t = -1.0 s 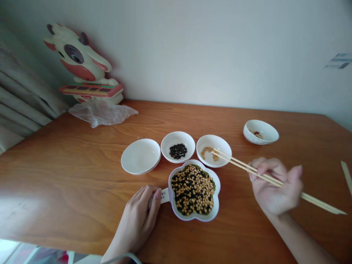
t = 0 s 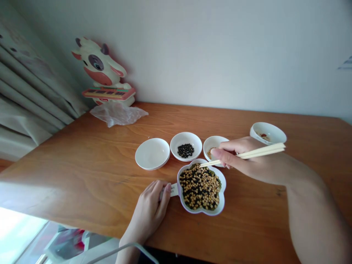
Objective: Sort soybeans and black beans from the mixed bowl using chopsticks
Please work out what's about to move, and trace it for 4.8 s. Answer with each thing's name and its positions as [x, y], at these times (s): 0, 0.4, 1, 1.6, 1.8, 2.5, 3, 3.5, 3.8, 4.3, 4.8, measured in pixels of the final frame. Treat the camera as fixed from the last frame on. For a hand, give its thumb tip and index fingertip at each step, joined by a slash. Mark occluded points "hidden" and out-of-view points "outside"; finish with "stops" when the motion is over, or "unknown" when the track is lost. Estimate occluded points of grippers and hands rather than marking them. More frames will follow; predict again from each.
pair of wooden chopsticks: [242, 156] [252, 160] [262, 165] [264, 170] [256, 161] [256, 145] [238, 157] [226, 159] [228, 161] [230, 162] [249, 159]
right hand: [214, 157]/[226, 167] [224, 157]/[233, 172] [230, 169]/[245, 178] [241, 177]/[245, 179] [233, 169]/[234, 168] [240, 140]/[233, 160] [219, 162]/[224, 171] [211, 163]/[226, 171] [207, 162]/[222, 173] [207, 160]/[222, 172] [222, 156]/[222, 173]

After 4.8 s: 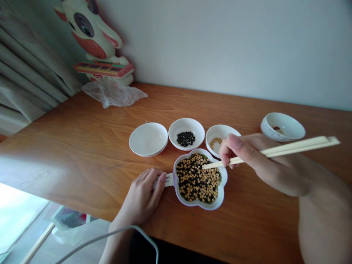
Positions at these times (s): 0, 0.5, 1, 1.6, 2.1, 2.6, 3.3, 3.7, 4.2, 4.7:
pair of wooden chopsticks: [266, 153] [254, 157] [243, 167] [254, 172] [244, 175] [249, 175] [252, 175] [263, 132] [225, 127] [263, 119]
right hand: [229, 147]/[226, 167] [221, 150]/[223, 170] [208, 159]/[214, 176] [214, 165]/[223, 186] [206, 167]/[220, 188] [208, 163]/[219, 186] [212, 162]/[221, 185] [250, 103]/[234, 142] [200, 112]/[208, 140] [224, 102]/[219, 140]

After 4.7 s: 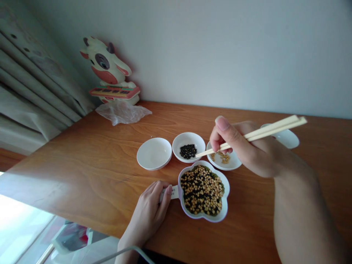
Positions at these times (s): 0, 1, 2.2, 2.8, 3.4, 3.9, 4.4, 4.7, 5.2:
pair of wooden chopsticks: [249, 137] [203, 146] [242, 139] [246, 139] [252, 139] [234, 143] [238, 140] [262, 135] [218, 158]
left hand: [170, 190]/[170, 195] [172, 188]/[173, 192] [178, 196]/[172, 192] [178, 196]/[170, 193] [178, 196]/[171, 189] [178, 195]/[171, 190] [178, 196]/[173, 189] [168, 191]/[170, 186] [169, 190]/[172, 193]
right hand: [217, 125]/[217, 153] [185, 136]/[192, 159] [224, 130]/[236, 156] unknown

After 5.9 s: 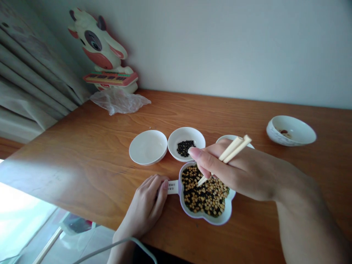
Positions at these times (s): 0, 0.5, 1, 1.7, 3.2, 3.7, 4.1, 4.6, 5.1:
pair of wooden chopsticks: [223, 161] [222, 158] [217, 158] [219, 158] [214, 159] [300, 135] [311, 137] [228, 150] [224, 151]
right hand: [195, 155]/[213, 177] [193, 151]/[213, 173] [190, 154]/[216, 170] [192, 151]/[216, 171] [188, 154]/[214, 172] [260, 116]/[256, 152] [261, 119]/[257, 156] [205, 140]/[225, 164] [201, 140]/[224, 163]

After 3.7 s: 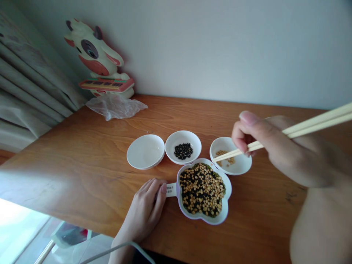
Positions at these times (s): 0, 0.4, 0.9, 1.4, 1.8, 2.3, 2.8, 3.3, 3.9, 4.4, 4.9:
pair of wooden chopsticks: [281, 136] [288, 138] [221, 151] [218, 152] [217, 150] [226, 147] [222, 149] [216, 150] [216, 152] [217, 150] [217, 153]
right hand: [246, 120]/[246, 152] [246, 123]/[247, 156] [199, 143]/[219, 165] [195, 143]/[218, 164] [196, 141]/[215, 163] [204, 139]/[223, 164] [201, 139]/[225, 165] [195, 139]/[218, 160] [195, 142]/[219, 168] [197, 139]/[220, 163] [197, 142]/[222, 168]

